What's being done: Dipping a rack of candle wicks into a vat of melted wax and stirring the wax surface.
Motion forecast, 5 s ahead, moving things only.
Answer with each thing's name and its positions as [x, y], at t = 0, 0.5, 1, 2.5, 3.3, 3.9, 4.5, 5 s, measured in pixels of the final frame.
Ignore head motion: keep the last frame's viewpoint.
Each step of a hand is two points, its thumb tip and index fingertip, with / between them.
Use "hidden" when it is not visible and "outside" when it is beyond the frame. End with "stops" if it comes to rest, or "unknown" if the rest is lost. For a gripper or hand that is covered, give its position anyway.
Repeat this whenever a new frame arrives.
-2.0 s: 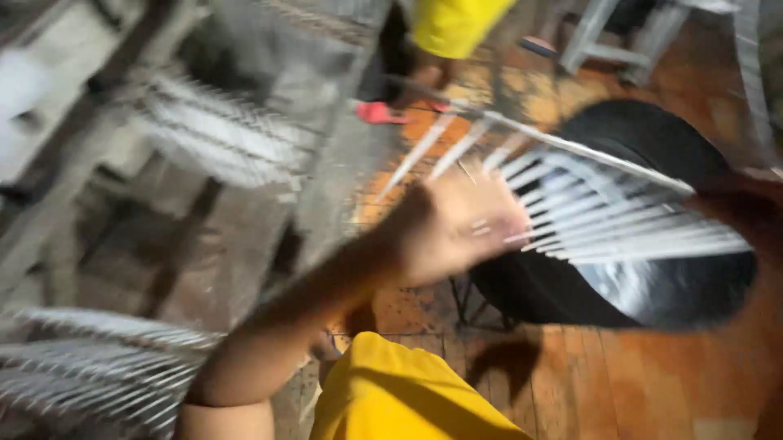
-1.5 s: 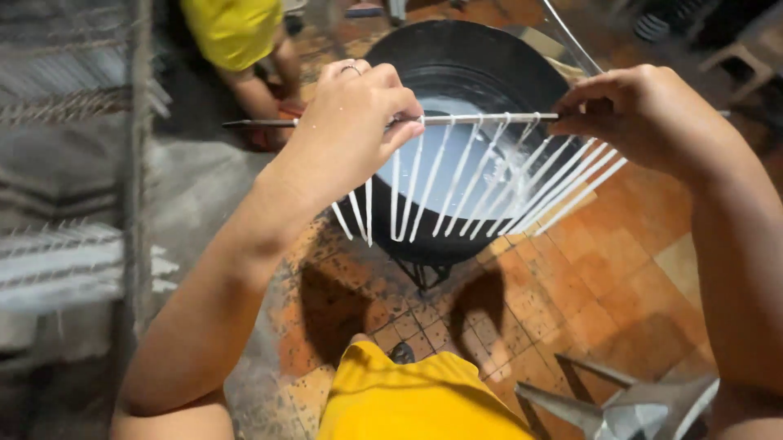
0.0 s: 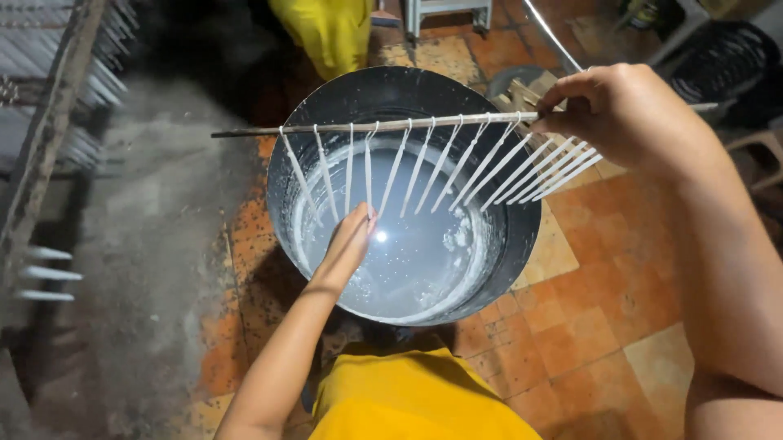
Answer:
wooden rod with hanging candle wicks: [459, 120] [437, 124] [411, 123] [403, 138] [397, 130] [371, 80] [350, 66] [344, 63]
wax-coated metal ladle: [551, 37] [500, 35] [465, 21] [456, 42] [450, 138] [448, 172] [378, 229] [380, 177]
left hand: [368, 218]/[368, 230] [380, 246]/[380, 249] [382, 135]/[372, 129] [368, 145]/[363, 132] [381, 147]/[367, 149] [370, 91]/[363, 97] [345, 75]/[339, 80] [341, 77]/[335, 81]
right hand: [531, 130]/[543, 126] [517, 121]/[517, 118] [489, 125]/[486, 119] [472, 148]/[475, 138] [562, 113]/[557, 62] [472, 196]/[462, 187] [402, 236]/[382, 232] [397, 188]/[387, 183]

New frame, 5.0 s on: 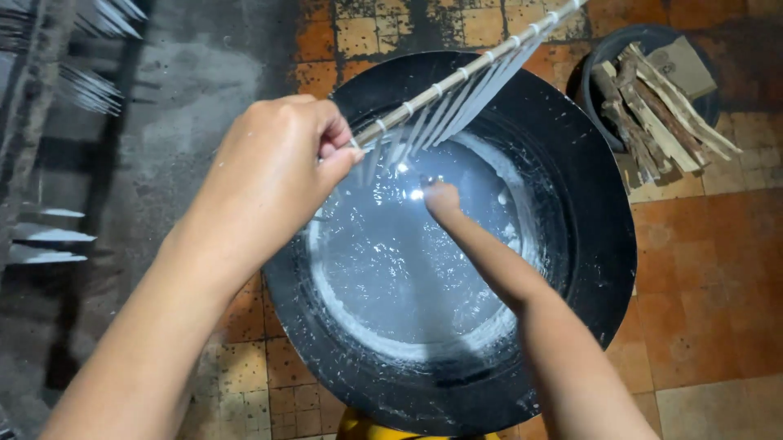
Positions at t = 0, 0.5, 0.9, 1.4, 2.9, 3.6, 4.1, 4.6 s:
wooden rod with hanging candle wicks: [365, 137] [395, 173] [405, 185] [418, 220] [436, 251] [468, 268] [478, 232] [481, 235]
wax-coated metal ladle: [423, 181] [494, 258] [483, 288] [485, 292] [490, 174] [600, 157] [613, 143] [587, 142]
left hand: [356, 158]/[343, 171] [379, 190]/[370, 194] [390, 193]/[385, 194] [400, 230]/[402, 229] [428, 255]/[418, 248] [469, 314]/[442, 280] unknown
right hand: [441, 200]/[430, 189] [511, 268]/[511, 272] [516, 315]/[510, 310] [526, 331]/[500, 312] [497, 253]/[495, 232] [586, 261]/[590, 236] [604, 261]/[608, 234] [592, 263]/[604, 239]

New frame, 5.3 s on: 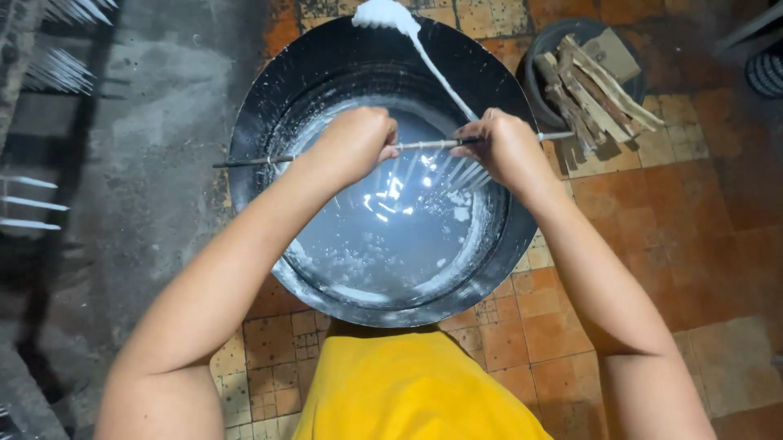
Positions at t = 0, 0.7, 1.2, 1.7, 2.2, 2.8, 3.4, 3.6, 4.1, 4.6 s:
wooden rod with hanging candle wicks: [401, 147] [368, 105] [359, 55] [357, 62] [359, 96] [372, 174] [384, 198] [380, 200] [385, 180] [396, 144]
wax-coated metal ladle: [431, 66] [509, 199] [380, 149] [400, 198] [434, 173] [464, 229] [449, 221] [460, 216] [444, 108] [451, 48]
left hand: [391, 157]/[384, 151] [363, 110]/[352, 113] [351, 70]/[337, 70] [349, 72]/[339, 74] [353, 106]/[347, 103] [365, 179]/[365, 177] [366, 210]/[374, 206] [368, 207]/[375, 205] [381, 185]/[376, 181] [387, 159]/[378, 154]
right hand: [458, 155]/[458, 140] [554, 257]/[536, 230] [392, 172]/[384, 160] [424, 204]/[415, 208] [446, 184]/[444, 190] [495, 251]/[494, 254] [501, 264]/[464, 242] [489, 255]/[473, 249] [477, 175]/[457, 163] [471, 143]/[465, 122]

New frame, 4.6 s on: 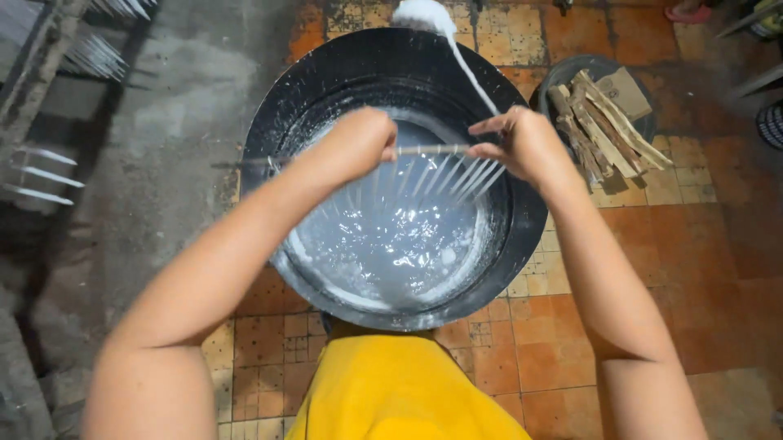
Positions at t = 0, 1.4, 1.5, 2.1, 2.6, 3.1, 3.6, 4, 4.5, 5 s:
wooden rod with hanging candle wicks: [401, 150] [374, 87] [372, 86] [392, 108] [395, 124] [385, 82] [384, 76] [385, 75] [385, 106] [382, 186]
wax-coated metal ladle: [462, 64] [510, 8] [514, 1] [502, 31] [562, 179] [441, 160] [378, 209] [413, 160] [441, 210] [449, 233]
left hand: [391, 164]/[383, 158] [366, 103]/[339, 99] [366, 105]/[345, 95] [385, 128]/[371, 118] [394, 133]/[382, 131] [379, 89]/[371, 89] [375, 83]/[366, 83] [377, 82]/[370, 81] [377, 113]/[373, 110] [369, 193]/[376, 190]
right hand: [474, 156]/[470, 136] [494, 97]/[502, 75] [496, 97]/[505, 73] [494, 114]/[503, 98] [631, 280]/[625, 225] [445, 184]/[443, 182] [387, 220]/[385, 224] [431, 183]/[423, 182] [457, 222]/[454, 228] [494, 267]/[464, 253]

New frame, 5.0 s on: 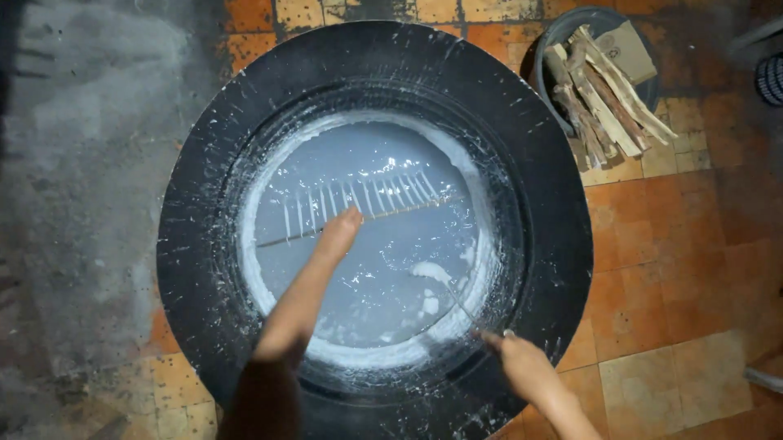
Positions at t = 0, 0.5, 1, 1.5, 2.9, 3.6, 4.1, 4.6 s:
wooden rod with hanging candle wicks: [362, 218] [366, 239] [378, 247] [408, 269] [414, 296] [391, 201] [382, 143] [377, 107]
wax-coated metal ladle: [455, 301] [470, 278] [456, 208] [483, 170] [751, 220] [513, 154] [509, 304] [392, 175]
left hand: [346, 228]/[355, 224] [355, 246]/[361, 246] [374, 248]/[372, 252] [402, 263]/[391, 258] [408, 331]/[375, 286] [382, 206]/[374, 203] [379, 156]/[367, 149] [375, 117]/[359, 118]
right hand: [517, 353]/[476, 329] [495, 352]/[482, 339] [462, 301]/[469, 302] [495, 281]/[493, 251] [634, 315]/[663, 297] [491, 272]/[499, 240] [566, 381]/[549, 347] [401, 195]/[395, 185]

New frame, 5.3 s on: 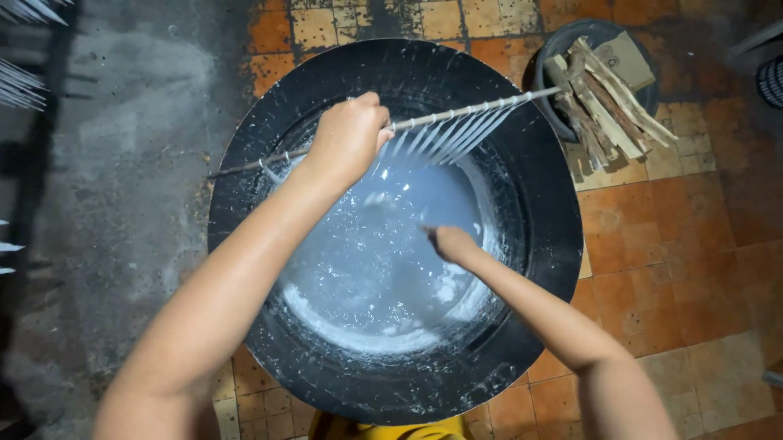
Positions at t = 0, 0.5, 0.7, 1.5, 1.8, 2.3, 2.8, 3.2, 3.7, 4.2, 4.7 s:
wooden rod with hanging candle wicks: [394, 127] [375, 157] [375, 194] [383, 222] [385, 215] [403, 203] [418, 135] [417, 103] [421, 106] [392, 173] [386, 197]
wax-coated metal ladle: [410, 220] [460, 261] [463, 283] [446, 302] [435, 297] [436, 318] [459, 306] [460, 313] [455, 313] [452, 318] [442, 305]
left hand: [387, 136]/[379, 133] [370, 165]/[366, 163] [369, 197]/[373, 192] [377, 227]/[373, 232] [380, 218]/[374, 220] [398, 211]/[386, 208] [420, 160]/[397, 142] [415, 119]/[377, 127] [415, 126]/[390, 120] [389, 182]/[380, 178] [385, 201]/[379, 200]
right hand: [432, 242]/[428, 242] [484, 284]/[480, 282] [501, 316]/[489, 309] [490, 339]/[484, 347] [470, 334]/[455, 316] [461, 353]/[452, 336] [480, 339]/[473, 321] [479, 346]/[474, 327] [476, 348]/[470, 331] [471, 352]/[467, 336] [466, 345]/[460, 334]

